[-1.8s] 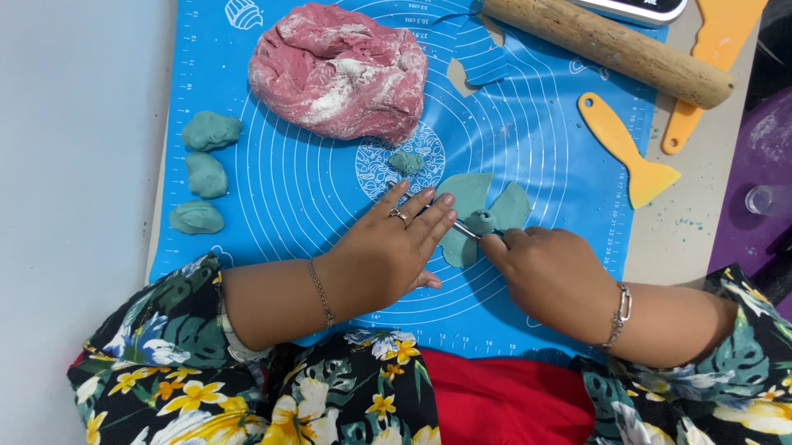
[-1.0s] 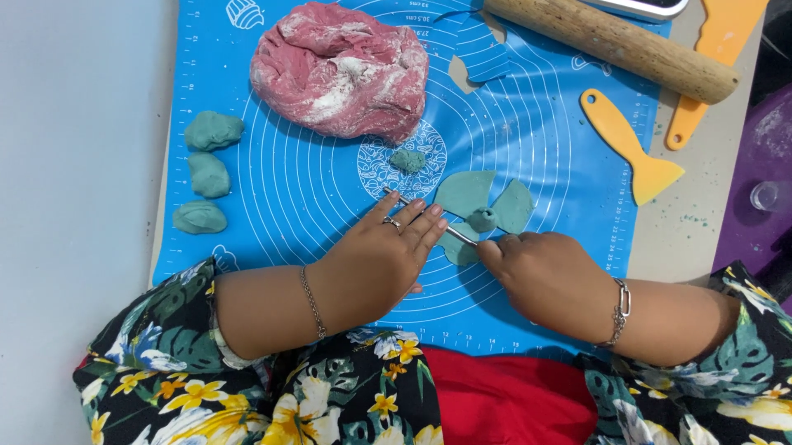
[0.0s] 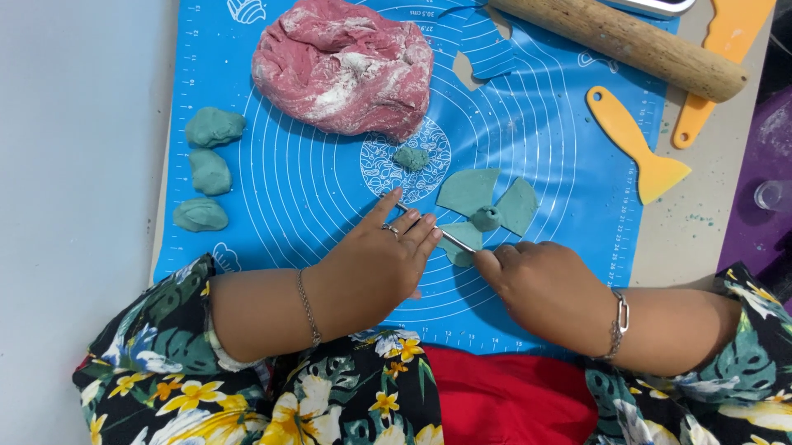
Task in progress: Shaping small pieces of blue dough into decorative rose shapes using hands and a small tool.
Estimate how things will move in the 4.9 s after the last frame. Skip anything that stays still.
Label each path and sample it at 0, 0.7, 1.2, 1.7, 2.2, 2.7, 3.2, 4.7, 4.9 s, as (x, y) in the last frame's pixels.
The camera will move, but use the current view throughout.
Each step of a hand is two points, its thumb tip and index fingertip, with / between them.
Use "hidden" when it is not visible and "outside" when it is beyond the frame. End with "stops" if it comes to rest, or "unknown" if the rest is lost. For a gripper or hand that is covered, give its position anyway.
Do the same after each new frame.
thin metal rod: (455, 241) (453, 236) (448, 239) (446, 242) (441, 246) (437, 249) (435, 253) (518, 129) (520, 131)
left hand: (425, 288)/(437, 238) (438, 278)/(452, 227) (417, 272)/(443, 235) (406, 272)/(439, 240) (400, 280)/(433, 248) (388, 290)/(431, 254) (418, 304)/(422, 266) (462, 273)/(475, 166) (467, 275)/(488, 185)
right hand: (502, 274)/(489, 265) (504, 268)/(495, 261) (496, 274)/(494, 267) (494, 277)/(492, 270) (488, 282)/(487, 275) (488, 287)/(484, 280) (491, 284)/(487, 278) (532, 193)/(526, 185) (531, 194)/(520, 190)

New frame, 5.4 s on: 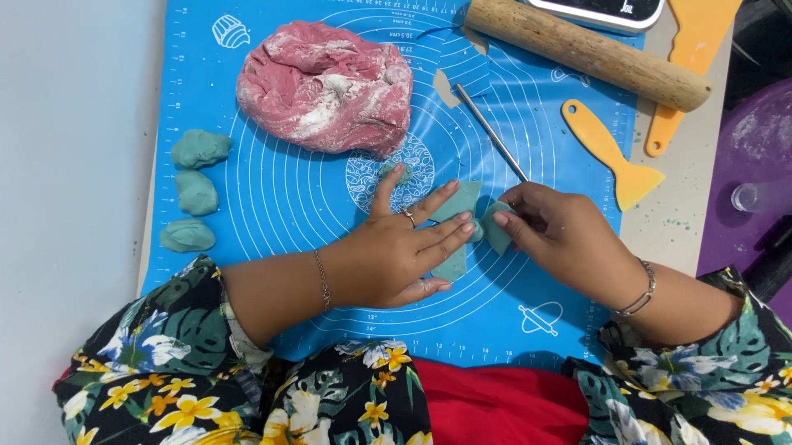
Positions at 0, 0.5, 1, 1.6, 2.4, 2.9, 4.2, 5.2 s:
flat blue dough petal: (496, 227) (486, 228) (478, 224) (477, 227) hidden hidden hidden hidden
left hand: (451, 288)/(473, 232) (447, 292)/(467, 234) (444, 290)/(468, 238) (441, 285)/(465, 234) (440, 279)/(458, 234) (444, 285)/(459, 240) (442, 289)/(463, 238) (443, 278)/(455, 232)
right hand: (498, 221)/(495, 216) (498, 242)/(484, 216) (483, 245)/(470, 212) (473, 246)/(461, 214) (477, 235)/(457, 237) (484, 238)/(471, 227) (474, 242)/(465, 234) (473, 245)/(456, 227)

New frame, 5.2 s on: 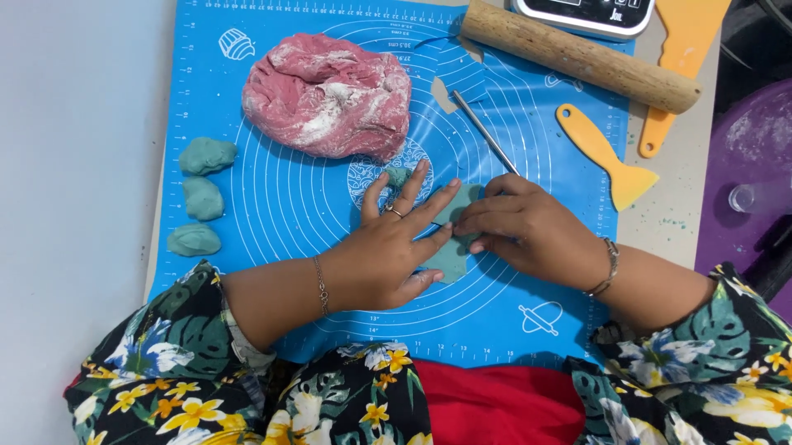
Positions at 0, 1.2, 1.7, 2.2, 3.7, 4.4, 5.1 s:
flat blue dough petal: (455, 204) (455, 204) (455, 204) (455, 204) (453, 205) (456, 214) (459, 223)
left hand: (443, 279)/(454, 234) (442, 290)/(459, 240) (439, 282)/(454, 240) (439, 265)/(448, 226) (426, 222)/(436, 208) (441, 220)/(451, 192) (449, 245)/(452, 187)
right hand: (472, 247)/(454, 229) (476, 249)/(460, 231) (471, 256)/(456, 235) (473, 264)/(453, 219) (479, 189)/(477, 185) (493, 235)/(467, 189) (469, 240)/(455, 205)

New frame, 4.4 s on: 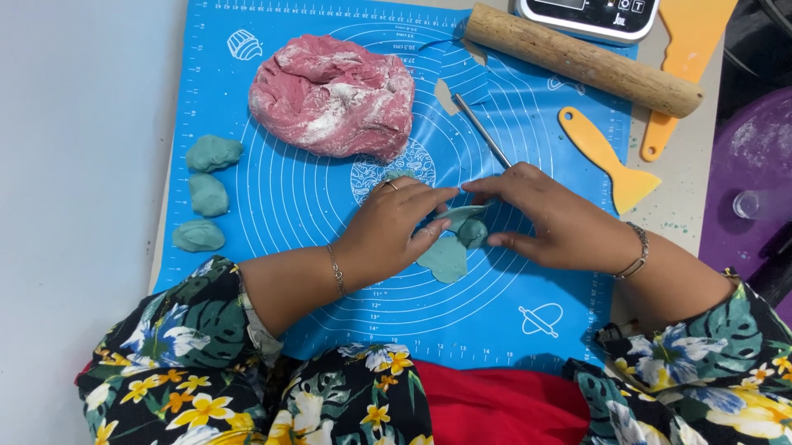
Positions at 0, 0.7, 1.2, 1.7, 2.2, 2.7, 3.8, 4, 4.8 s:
flat blue dough petal: (459, 214) (462, 223) (459, 221) (459, 228) (466, 229) (470, 228) hidden hidden hidden
left hand: (444, 220)/(455, 193) (452, 244)/(456, 187) (446, 225)/(456, 204) (449, 224)/(453, 213) (453, 238)/(461, 231) (469, 242)/(468, 205) (465, 238)/(469, 212) stops
right hand: (495, 236)/(471, 190) (472, 241)/(458, 206) (471, 235)/(463, 221) (474, 236)/(465, 210) (482, 231)/(475, 213) (484, 220)/(487, 214) (482, 240)/(487, 221) (484, 233)/(488, 223) (491, 224)/(487, 226)

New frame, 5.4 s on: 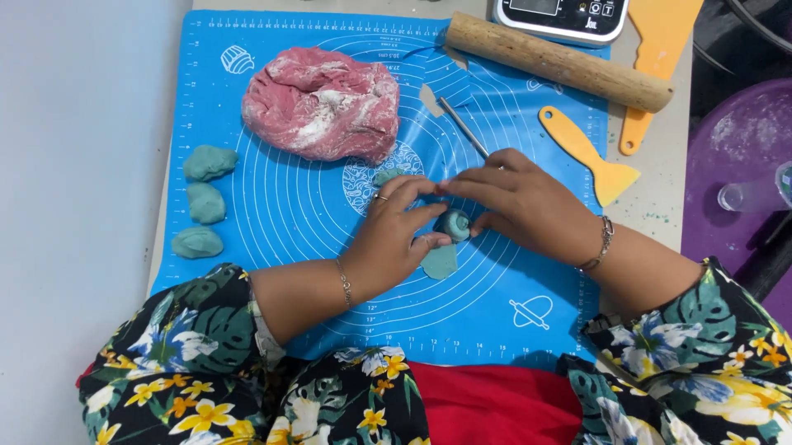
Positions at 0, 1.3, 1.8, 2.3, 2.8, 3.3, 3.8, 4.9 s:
blue dough rosebud: (455, 225) (470, 225) (456, 249) (460, 246) (459, 240) stops
flat blue dough petal: (439, 261) (434, 212) (435, 215) (446, 214) (457, 213) (450, 210) (450, 226) (448, 233)
left hand: (445, 233)/(444, 210) (420, 219)/(421, 173) (429, 225)/(433, 176) (431, 225)/(441, 184) (435, 225)/(449, 188) (434, 228)/(443, 179) (433, 229)/(443, 193) (433, 238)/(448, 219)
right hand: (471, 226)/(448, 187) (459, 245)/(461, 213) (475, 258)/(443, 240) (465, 266)/(460, 235) (456, 258)/(473, 237) (454, 251)/(450, 217) (450, 256)/(450, 220) (467, 247)/(452, 224)

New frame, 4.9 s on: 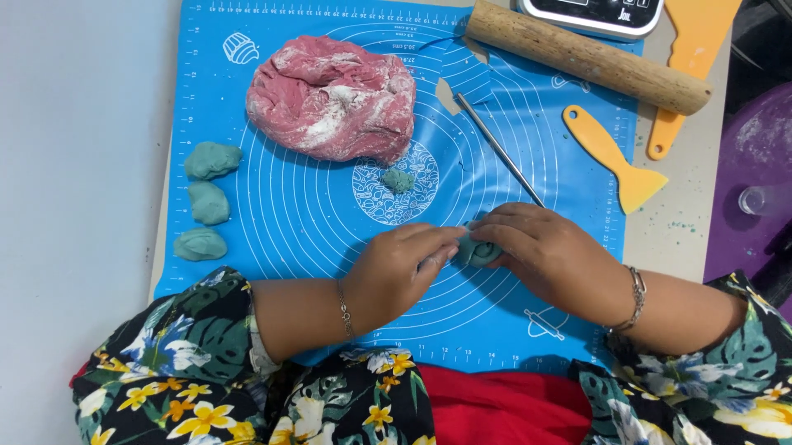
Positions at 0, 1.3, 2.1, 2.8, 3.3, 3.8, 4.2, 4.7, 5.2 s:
blue dough rosebud: (480, 250) (483, 245) (480, 248) (483, 245) (482, 245) (482, 241) (481, 232) (487, 216) (486, 224)
left hand: (452, 248)/(467, 228) (468, 259)/(477, 226) (479, 259)/(476, 231) (460, 241)/(453, 247) (462, 249)/(445, 248) (466, 255)/(464, 216) (471, 251)/(466, 211) (458, 232)/(465, 199) (442, 221)/(457, 183)
right hand: (486, 256)/(470, 232) (495, 265)/(498, 230) (488, 233)/(482, 228) (492, 222)/(484, 223) (486, 281)/(480, 231) (490, 261)/(476, 228) (490, 247)/(477, 213) (493, 233)/(488, 192) (492, 241)/(484, 199)

